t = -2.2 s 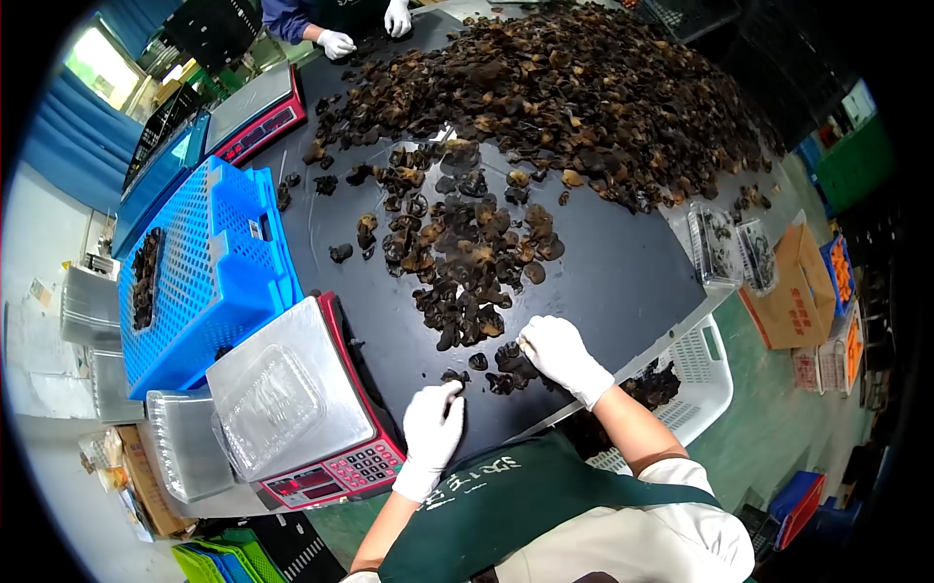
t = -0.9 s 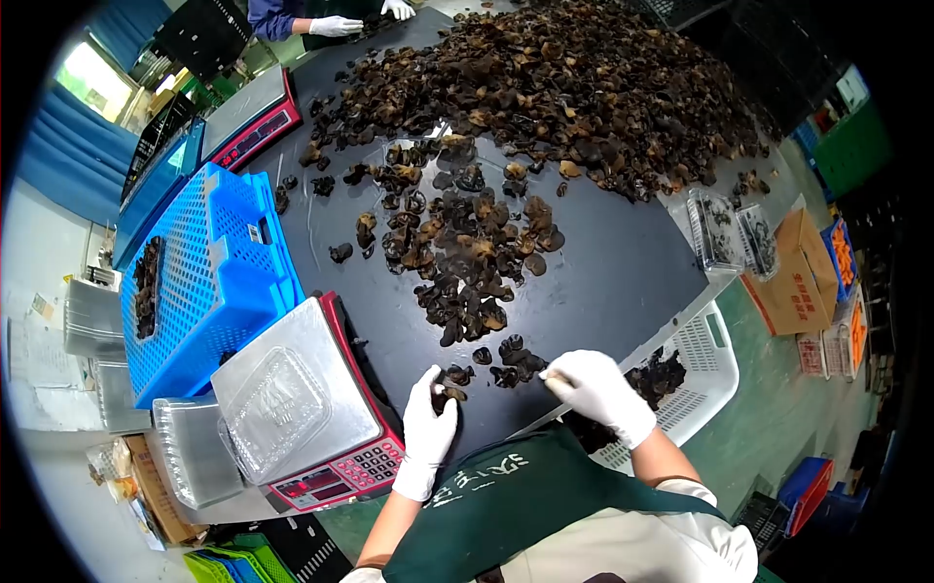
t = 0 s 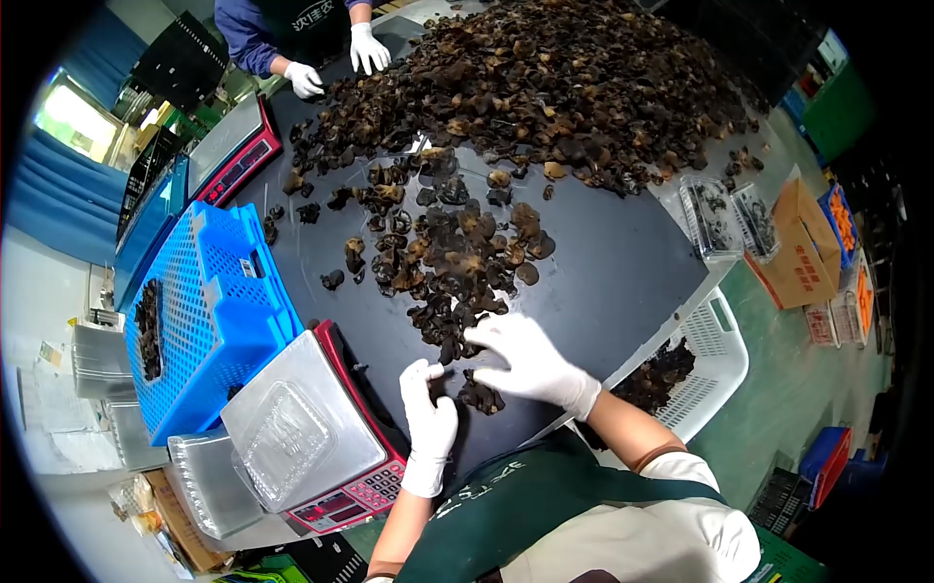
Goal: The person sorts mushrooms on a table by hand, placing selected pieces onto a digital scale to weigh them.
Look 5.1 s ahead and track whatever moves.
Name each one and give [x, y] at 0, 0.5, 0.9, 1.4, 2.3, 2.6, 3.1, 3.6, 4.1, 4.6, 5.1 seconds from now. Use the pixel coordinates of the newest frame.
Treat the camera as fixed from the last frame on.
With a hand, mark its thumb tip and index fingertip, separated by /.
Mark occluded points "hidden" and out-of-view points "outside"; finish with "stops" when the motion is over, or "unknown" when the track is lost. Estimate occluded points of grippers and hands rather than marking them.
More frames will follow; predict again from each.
handful of dark mushrooms: [482, 394] [468, 389] [466, 389] [487, 382] [487, 382] [487, 382] [487, 382] [487, 382] [487, 382] [487, 382] [444, 374]
left hand: [435, 403]/[437, 369] [452, 421]/[455, 396] [481, 451]/[456, 416] [486, 449]/[479, 429] [443, 394]/[422, 365] [456, 333]/[425, 296] [442, 396]/[442, 386] [434, 410]/[426, 386] [444, 351]/[431, 328] [471, 340]/[469, 320] [427, 368]/[434, 361]
right hand: [482, 372]/[471, 332] [492, 404]/[490, 398] [470, 363]/[474, 348] [524, 301]/[523, 289] [662, 341]/[660, 331] [562, 342]/[558, 325] [601, 379]/[605, 375] [490, 425]/[499, 426] [568, 377]/[567, 368] [539, 298]/[533, 287] [475, 396]/[458, 388]

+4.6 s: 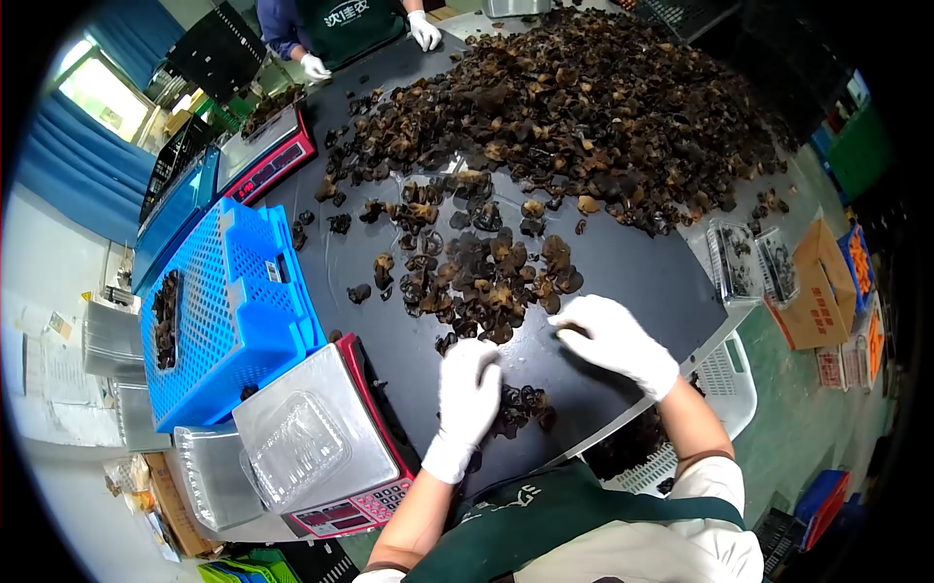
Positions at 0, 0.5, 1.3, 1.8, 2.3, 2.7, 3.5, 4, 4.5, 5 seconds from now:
handful of dark mushrooms: [520, 411] [466, 401] [458, 408] stops
left hand: [494, 370]/[495, 350] [448, 392]/[455, 386] [444, 427]/[446, 403] [447, 418]/[430, 389] [461, 369]/[450, 336] [460, 403]/[463, 390] [440, 354]/[437, 356] [440, 355]/[433, 354] [519, 392]/[525, 379] [479, 480]/[470, 451]
right hand: [565, 336]/[560, 324] [492, 424]/[477, 414] [502, 325]/[494, 316] [517, 322]/[511, 318] [595, 363]/[593, 351] [479, 390]/[470, 379] [464, 366]/[459, 359] [611, 422]/[584, 409] [565, 372]/[563, 370] [521, 397]/[528, 395]

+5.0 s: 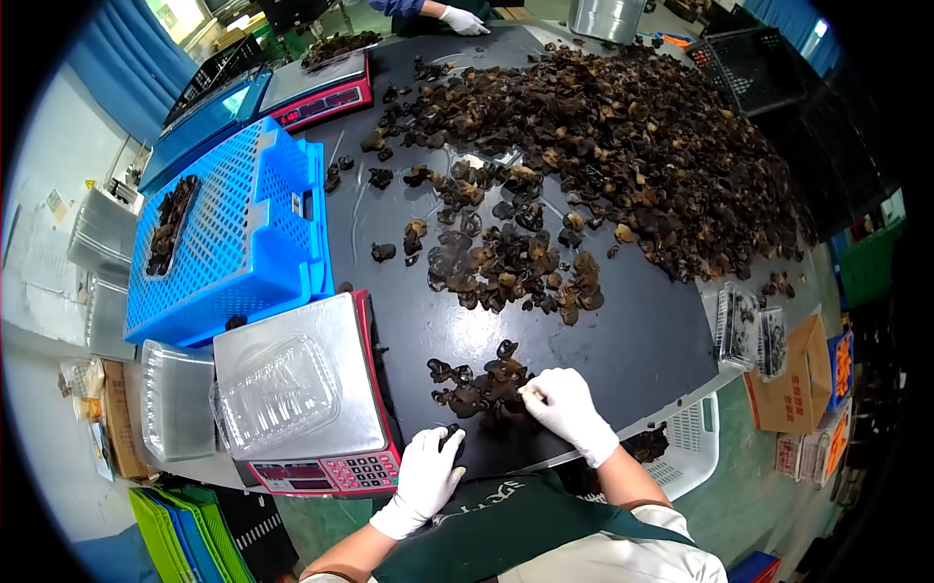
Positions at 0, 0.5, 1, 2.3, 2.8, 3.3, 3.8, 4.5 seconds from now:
handful of dark mushrooms: [486, 391] [481, 397] [473, 391] [281, 398] [309, 395] [312, 386] [294, 392] [294, 392]
left hand: [461, 469]/[461, 438] [475, 417]/[436, 365] [469, 402]/[458, 364] [302, 417]/[254, 368] [326, 436]/[270, 373] [327, 421]/[280, 369] [476, 443]/[468, 400] [480, 288]/[469, 264]
right hand: [524, 395]/[531, 396] [501, 441]/[509, 369] [477, 401]/[465, 385] [288, 415]/[262, 375] [482, 412]/[476, 389] [370, 393]/[364, 358] [590, 476]/[599, 470] [593, 268]/[604, 254]

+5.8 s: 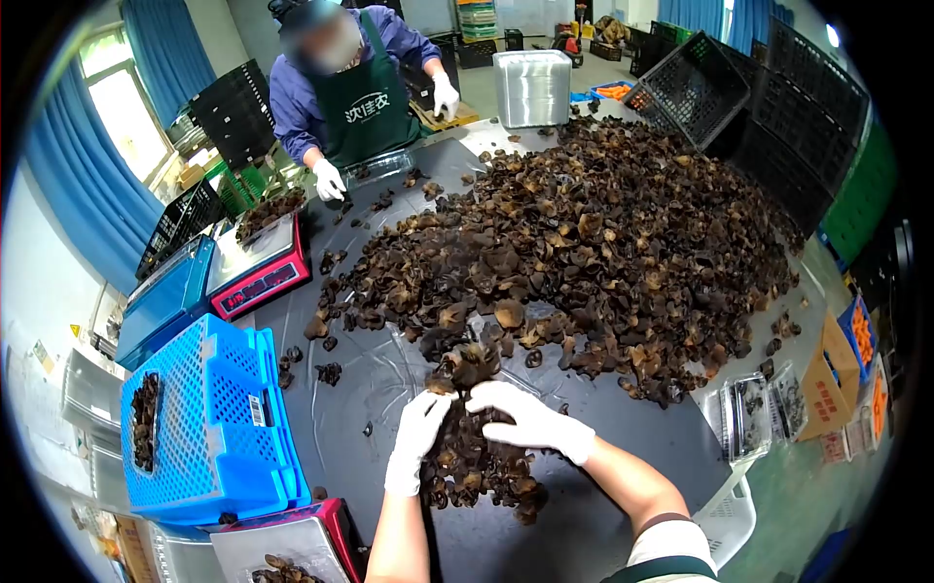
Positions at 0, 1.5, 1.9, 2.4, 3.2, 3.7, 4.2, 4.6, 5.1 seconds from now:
small heap of dark mushrooms: [476, 445] [474, 455] [478, 471] stops
large brown mushroom piece: hidden hidden [457, 569] [457, 569] [467, 575] outside outside outside outside
left hand: [447, 401]/[452, 394] [490, 533]/[470, 498] outside outside [476, 581]/[465, 563] outside/[448, 578] outside/[444, 581] outside/[418, 565] outside
right hand: [486, 433]/[472, 406] [493, 535]/[485, 499] outside [470, 514]/[472, 490] [520, 581]/[513, 574] outside/[438, 578] outside/[454, 579] outside/[460, 575] outside

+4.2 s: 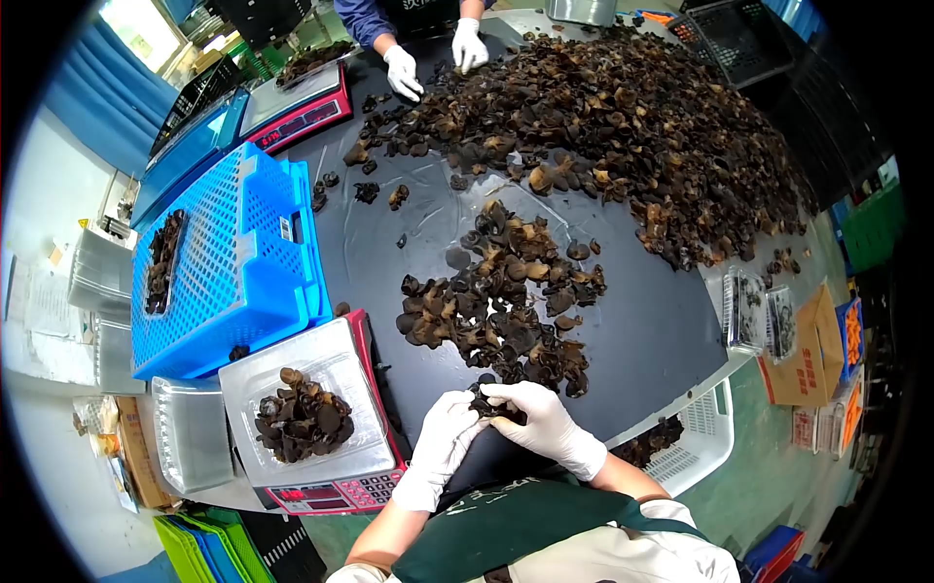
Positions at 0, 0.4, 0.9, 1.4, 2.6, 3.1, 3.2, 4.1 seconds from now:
large brown mushroom piece: [496, 408] [490, 410] [482, 423] [484, 438] [398, 440] [340, 381] stops
left hand: [472, 412]/[469, 396] [463, 411]/[443, 377] [475, 412]/[473, 408] [482, 421]/[484, 413] [387, 423]/[384, 410] [346, 398]/[331, 368] [414, 407]/[414, 380] [470, 399]/[473, 393]
right hand: [493, 419]/[484, 384] [497, 403]/[487, 386] [491, 423]/[486, 399] [495, 423]/[482, 408] [575, 444]/[568, 443] [574, 409]/[578, 395] [564, 390]/[572, 360] [574, 383]/[567, 384]

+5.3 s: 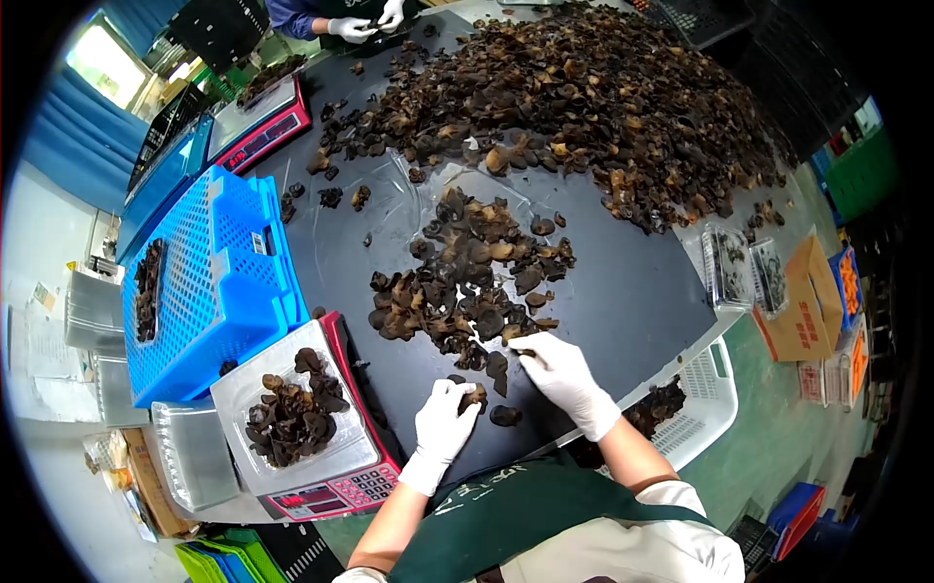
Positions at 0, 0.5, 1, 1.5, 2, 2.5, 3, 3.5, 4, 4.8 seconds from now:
small bunch of brown mushroom pieces: [470, 395] [447, 414] [441, 425] [443, 394] [445, 365] [372, 430] [262, 420] hidden hidden hidden
brown and black mushroom cluster: hidden hidden hidden hidden [509, 364] [453, 377] [286, 426] hidden hidden hidden
left hand: [475, 406]/[470, 388] [437, 405]/[451, 387] [450, 406]/[449, 401] [507, 435]/[507, 421] [456, 376]/[436, 349] [392, 425]/[379, 406] [246, 429]/[246, 411] [216, 394]/[213, 377] [255, 362]/[255, 357] [378, 465]/[370, 448]
right hand: [523, 357]/[515, 343] [512, 384]/[515, 378] [561, 395]/[565, 376] [490, 380]/[486, 356] [511, 348]/[498, 352] [452, 365]/[430, 353] [304, 440]/[271, 409] [336, 414]/[305, 362] [311, 444]/[272, 390] [452, 363]/[434, 331]

